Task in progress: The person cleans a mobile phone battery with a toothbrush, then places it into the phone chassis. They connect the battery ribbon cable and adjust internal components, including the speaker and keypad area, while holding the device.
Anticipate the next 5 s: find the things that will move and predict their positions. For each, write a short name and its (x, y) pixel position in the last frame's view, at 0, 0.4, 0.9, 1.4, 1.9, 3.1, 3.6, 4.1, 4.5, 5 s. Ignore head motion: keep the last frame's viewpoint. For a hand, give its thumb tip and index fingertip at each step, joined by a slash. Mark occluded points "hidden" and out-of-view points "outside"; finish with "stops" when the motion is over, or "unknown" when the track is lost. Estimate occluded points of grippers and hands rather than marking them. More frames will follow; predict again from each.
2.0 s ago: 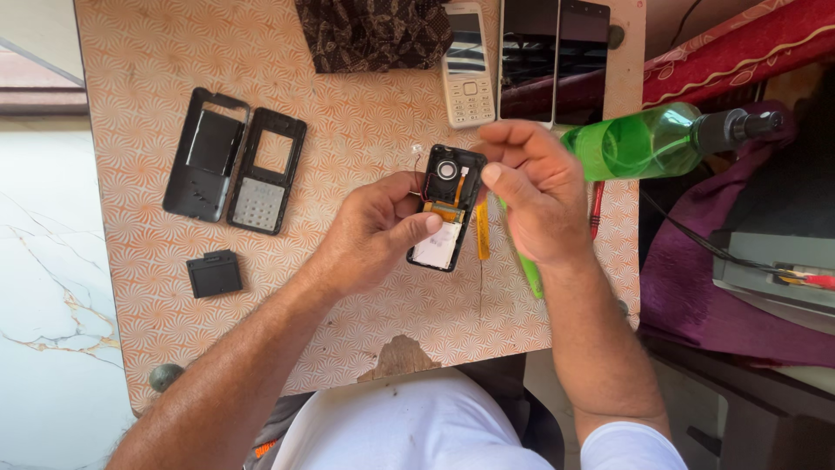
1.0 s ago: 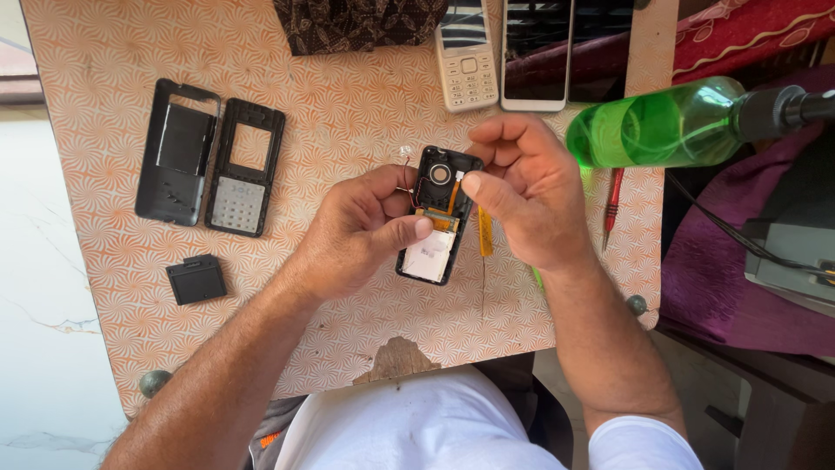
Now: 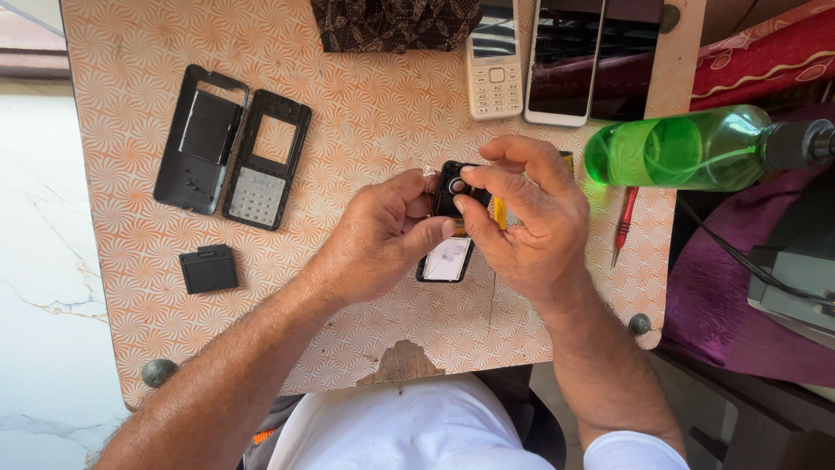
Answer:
left hand: (452, 223)/(452, 202) (452, 226)/(451, 207) (451, 225)/(446, 214) (447, 221)/(446, 205) (440, 203)/(446, 201) (434, 197)/(448, 201) (430, 193)/(442, 208) (431, 195)/(435, 213) (433, 194)/(436, 208) (426, 197)/(428, 212)
right hand: (456, 201)/(471, 175) (459, 199)/(476, 180) (464, 201)/(479, 183) (450, 201)/(468, 177) (452, 207)/(463, 181) (450, 206)/(468, 180) (448, 203)/(468, 179) (445, 202)/(464, 186) (444, 202)/(464, 179) (441, 213)/(475, 181)

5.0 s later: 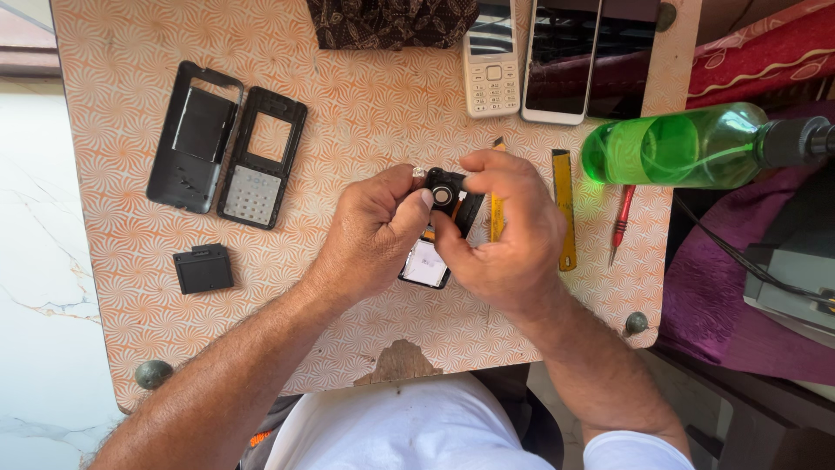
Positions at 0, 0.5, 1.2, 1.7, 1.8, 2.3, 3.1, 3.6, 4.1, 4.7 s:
left hand: (425, 195)/(427, 210) (428, 200)/(439, 205) (433, 198)/(441, 210) (431, 191)/(451, 192) (426, 189)/(446, 196) (427, 193)/(442, 202) (431, 193)/(439, 201) (433, 201)/(442, 205) (445, 207)/(447, 203) (433, 222)/(453, 192)
right hand: (440, 211)/(474, 178) (457, 206)/(496, 154) (463, 210)/(498, 155) (441, 201)/(463, 177) (439, 202)/(462, 176) (441, 199)/(463, 178) (464, 207)/(503, 159) (461, 209)/(494, 162) (462, 207)/(490, 162) (472, 192)/(491, 154)

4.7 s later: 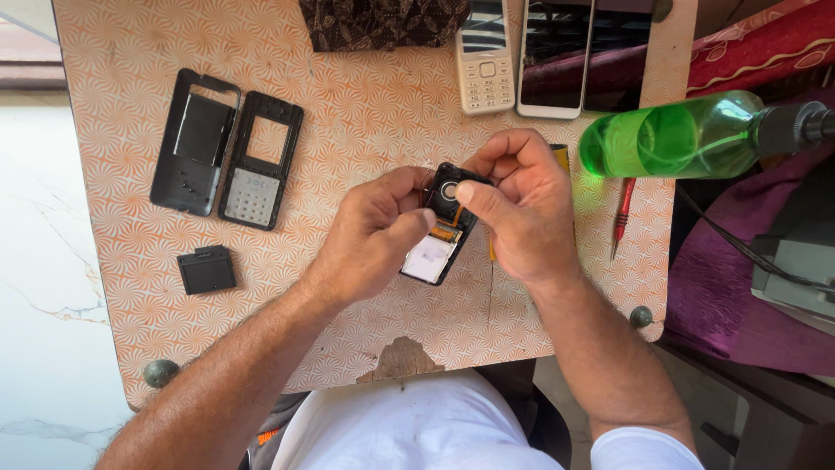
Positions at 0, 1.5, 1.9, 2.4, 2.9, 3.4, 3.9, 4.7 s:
opened black phone chassis: (442, 225) (444, 225) (443, 226) (447, 228) (447, 232) (443, 226) (438, 242) (445, 245)
left hand: (428, 220)/(447, 190) (438, 227)/(448, 183) (436, 213)/(446, 181) (438, 220)/(448, 184) (437, 220)/(449, 188) (437, 209)/(446, 179) (426, 202)/(437, 190) (434, 209)/(441, 200)
right hand: (465, 190)/(484, 152) (452, 189)/(454, 166) (455, 189)/(460, 173) (465, 184)/(477, 163) (466, 182)/(473, 168) (473, 193)/(469, 170) (462, 203)/(459, 187) (455, 204)/(459, 194)

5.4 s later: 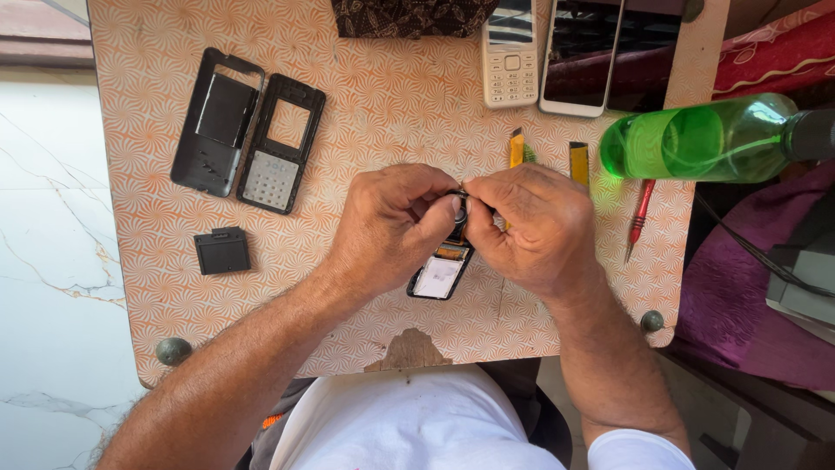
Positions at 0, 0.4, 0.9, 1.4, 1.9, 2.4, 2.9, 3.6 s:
opened black phone chassis: (447, 245) (449, 244) (451, 244) (448, 242) (446, 240) (451, 238) (454, 243) (466, 215)
left hand: (448, 203)/(455, 197) (448, 200)/(454, 193) (447, 202)/(455, 197) (444, 200)/(449, 195) (441, 196)/(441, 196) (440, 183)/(445, 185) (429, 199)/(449, 191) (446, 200)/(454, 201)
right hand: (469, 196)/(472, 182) (467, 190)/(471, 183) (469, 193)/(471, 188) (463, 190)/(464, 188) (455, 187)/(464, 189) (484, 189)/(480, 167) (486, 198)/(480, 185) (506, 169)/(505, 160)

